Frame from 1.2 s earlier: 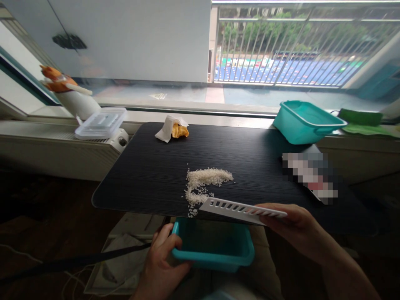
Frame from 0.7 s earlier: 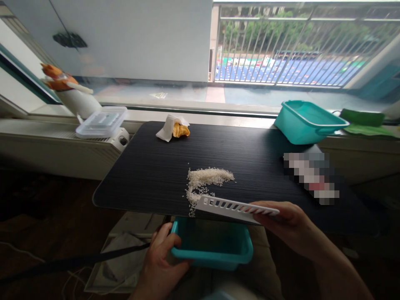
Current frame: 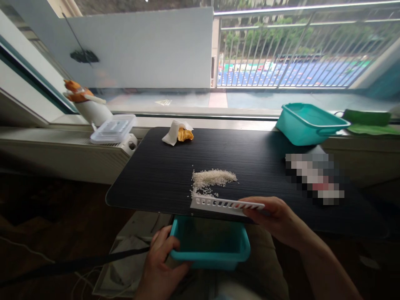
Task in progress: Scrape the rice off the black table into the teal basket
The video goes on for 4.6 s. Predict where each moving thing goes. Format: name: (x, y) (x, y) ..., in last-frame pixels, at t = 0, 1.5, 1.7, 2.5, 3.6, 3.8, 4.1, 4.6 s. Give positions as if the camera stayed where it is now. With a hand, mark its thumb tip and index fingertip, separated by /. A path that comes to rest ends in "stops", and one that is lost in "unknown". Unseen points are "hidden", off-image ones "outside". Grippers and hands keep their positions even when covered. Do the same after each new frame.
white slotted plastic scraper: (225, 207) (247, 201) (243, 203) (241, 198) (209, 163) (194, 157) (189, 173) (187, 172)
teal plastic basket: (209, 242) hidden (216, 243) (210, 243) (196, 242) (200, 242) (201, 242) (205, 243)
pile of white rice: (210, 180) (210, 179) (210, 179) (210, 179) (204, 182) (204, 182) (195, 195) (196, 191)
right hand: (245, 210)/(237, 212) (264, 205)/(255, 204) (262, 208)/(252, 208) (257, 204)/(248, 202) (221, 167)/(212, 167) (204, 157)/(197, 161) (195, 180)/(195, 185) (199, 179)/(198, 185)

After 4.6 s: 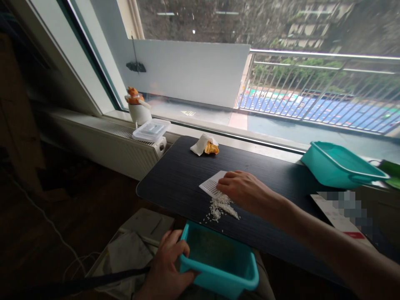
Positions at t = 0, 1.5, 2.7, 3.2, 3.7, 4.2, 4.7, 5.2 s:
white slotted plastic scraper: (216, 184) (268, 231) (246, 225) (240, 226) (254, 215) (255, 223) (253, 228) (252, 214)
pile of white rice: (222, 203) (237, 195) (237, 196) (236, 196) (237, 193) (236, 196) (236, 196) (236, 193)
right hand: (226, 193)/(224, 198) (286, 239)/(277, 234) (264, 234)/(256, 231) (257, 231)/(247, 231) (271, 226)/(264, 223) (272, 230)/(264, 227) (271, 233)/(263, 231) (267, 226)/(261, 219)

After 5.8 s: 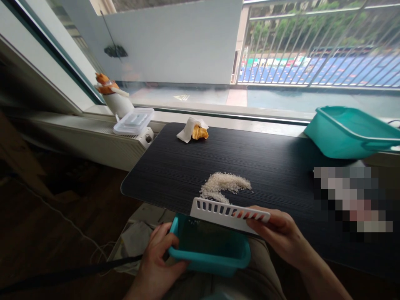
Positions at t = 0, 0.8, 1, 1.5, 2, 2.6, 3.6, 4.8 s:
white slotted plastic scraper: (228, 215) (274, 209) (274, 202) (282, 213) (277, 228) (270, 219) (250, 222) (264, 219)
teal plastic basket: (209, 246) (224, 253) stops
left hand: (179, 253)/(176, 254) (188, 258)/(187, 259) stops
right hand: (248, 217)/(239, 216) (295, 221)/(287, 213) (293, 215)/(286, 208) (303, 225)/(292, 217) (301, 233)/(291, 227) (294, 228)/(283, 224) (273, 226)/(263, 224) (283, 225)/(275, 220)

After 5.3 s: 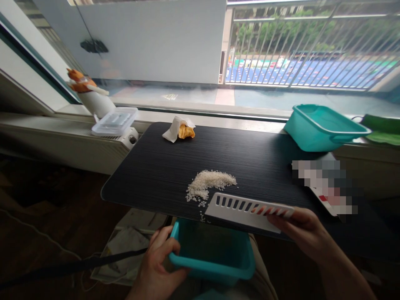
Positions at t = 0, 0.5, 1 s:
white slotted plastic scraper: (248, 211) (240, 210) (277, 180)
teal plastic basket: (212, 251) (212, 251) (220, 255)
right hand: (267, 217)/(259, 213) (258, 214)/(249, 212) (290, 190)/(288, 185)

